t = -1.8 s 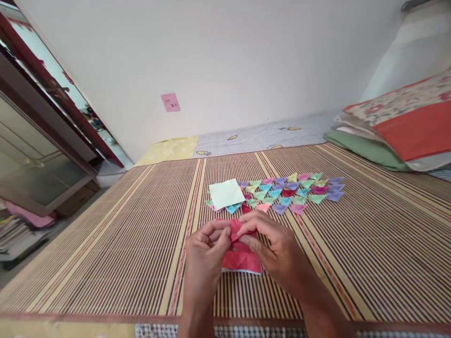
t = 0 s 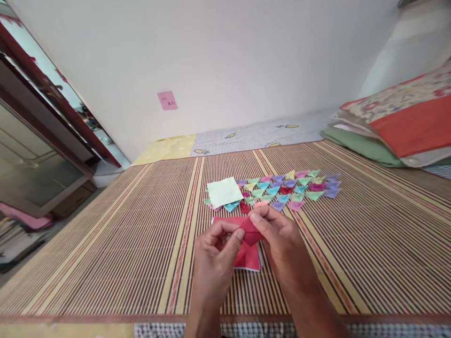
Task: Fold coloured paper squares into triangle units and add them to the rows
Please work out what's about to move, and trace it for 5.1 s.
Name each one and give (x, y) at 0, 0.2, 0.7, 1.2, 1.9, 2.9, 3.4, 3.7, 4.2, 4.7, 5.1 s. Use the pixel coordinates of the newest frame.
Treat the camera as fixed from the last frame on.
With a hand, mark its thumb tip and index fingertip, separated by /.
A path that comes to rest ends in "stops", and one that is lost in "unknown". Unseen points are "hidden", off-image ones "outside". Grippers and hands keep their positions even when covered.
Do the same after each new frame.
red folded paper piece: (247, 232) (247, 233) (236, 227) (239, 231) (243, 235) (240, 233) (239, 222) (240, 222) (233, 219) stops
left hand: (246, 228)/(245, 237) (249, 228)/(251, 234) (234, 220)/(239, 234) (238, 224)/(241, 229) (253, 233)/(250, 247) (241, 232)/(234, 241) (230, 221)/(229, 223) (244, 228)/(238, 233) (232, 221)/(229, 213) (233, 230)/(235, 225) (229, 225)/(235, 214)
right hand: (250, 212)/(251, 223) (245, 216)/(247, 227) (243, 227)/(244, 237) (246, 224)/(250, 248) (248, 220)/(250, 233) (248, 225)/(252, 242) (234, 230)/(239, 231) (243, 223)/(244, 228) (252, 220)/(238, 220) (247, 223)/(237, 224) (248, 222)/(245, 233)

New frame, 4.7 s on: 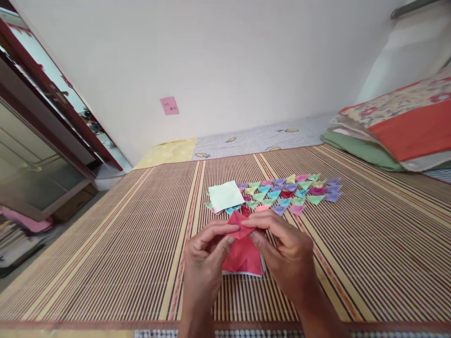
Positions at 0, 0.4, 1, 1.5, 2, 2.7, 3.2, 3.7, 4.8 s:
left hand: (236, 233)/(238, 229) (232, 228)/(237, 217) (237, 229)/(239, 220) (238, 227)/(241, 221) (249, 228)/(246, 225) (233, 224)/(235, 235) (235, 224)/(236, 230) (235, 224)/(234, 232) (235, 224)/(237, 237)
right hand: (250, 227)/(241, 228) (251, 226)/(248, 237) (245, 226)/(248, 239) (247, 225)/(249, 236) (251, 222)/(249, 230) (241, 233)/(241, 235) (246, 225)/(245, 241) (249, 228)/(244, 235) (247, 229)/(250, 249)

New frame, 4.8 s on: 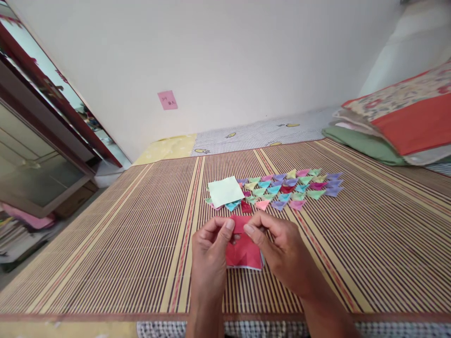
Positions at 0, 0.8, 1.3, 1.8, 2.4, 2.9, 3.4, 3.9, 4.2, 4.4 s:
red folded paper piece: (238, 225) (242, 229) (243, 232) (240, 230) (246, 229) (244, 227) (234, 225) (228, 225) (230, 224) (237, 225)
left hand: (234, 219)/(237, 232) (241, 226)/(238, 233) (242, 224)/(238, 224) (236, 222)/(233, 220) (246, 220)/(251, 217) (244, 221)/(240, 213) (232, 217)/(225, 213) (228, 216)/(229, 219) (230, 214)/(233, 217) (234, 217)/(234, 218)
right hand: (246, 224)/(249, 244) (252, 228)/(252, 238) (248, 226)/(243, 225) (245, 230)/(237, 228) (253, 221)/(238, 224) (252, 220)/(245, 229) (237, 225)/(238, 230) (237, 233)/(233, 234) (241, 230)/(236, 233) (245, 223)/(245, 235)

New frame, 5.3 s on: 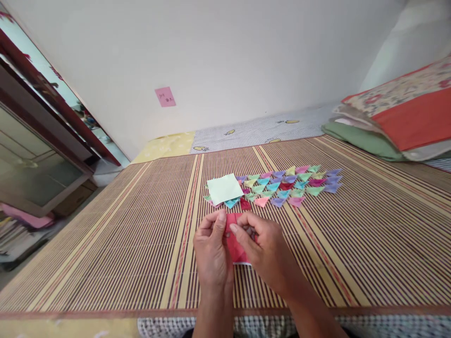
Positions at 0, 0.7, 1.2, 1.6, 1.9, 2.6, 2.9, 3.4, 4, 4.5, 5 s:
red folded paper piece: (230, 223) (228, 218) (237, 224) (239, 221) (236, 219) (243, 223) (240, 224) (239, 223) (237, 219) stops
left hand: (226, 213)/(223, 215) (233, 214)/(233, 223) (240, 221)/(239, 217) (230, 214)/(234, 214) (238, 218)/(231, 211) (241, 222)/(237, 212) (239, 220)/(231, 213) (239, 221)/(240, 219) (238, 218)/(240, 213) (235, 222)/(235, 217) (234, 222)/(235, 220)
right hand: (233, 224)/(237, 240) (240, 216)/(239, 227) (249, 220)/(242, 226) (254, 217)/(242, 225) (252, 218)/(241, 224) (252, 214)/(250, 223) (250, 219)/(246, 224) (245, 220)/(245, 225) (249, 214)/(242, 220) (244, 221)/(239, 219) (245, 220)/(240, 223)

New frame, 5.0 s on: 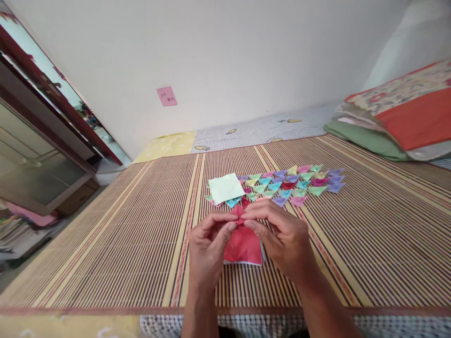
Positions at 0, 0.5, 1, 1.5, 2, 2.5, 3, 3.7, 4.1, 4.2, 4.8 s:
right hand: (247, 219)/(241, 222) (246, 216)/(245, 225) (242, 216)/(242, 227) (243, 214)/(242, 223) (242, 215)/(245, 221) (243, 215)/(242, 223) (247, 210)/(248, 229) (255, 209)/(253, 215) (247, 217)/(249, 221) stops

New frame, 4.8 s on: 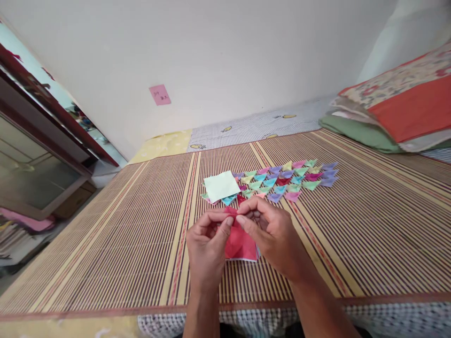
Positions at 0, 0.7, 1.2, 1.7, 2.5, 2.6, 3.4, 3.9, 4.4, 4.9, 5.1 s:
left hand: (234, 217)/(233, 218) (234, 217)/(231, 218) (232, 214)/(227, 217) (233, 215)/(222, 211) (232, 216)/(227, 216) (238, 219)/(230, 219) (232, 216)/(226, 212) (230, 216)/(223, 213) (232, 217)/(225, 215) (232, 215)/(229, 211) (232, 216)/(228, 212)
right hand: (238, 216)/(238, 219) (238, 214)/(238, 220) (238, 213)/(241, 215) (242, 213)/(242, 217) (237, 213)/(238, 220) (239, 212)/(239, 212) (242, 213)/(231, 215) (242, 214)/(231, 221) (246, 210)/(236, 213) (242, 212)/(234, 210) (243, 213)/(234, 211)

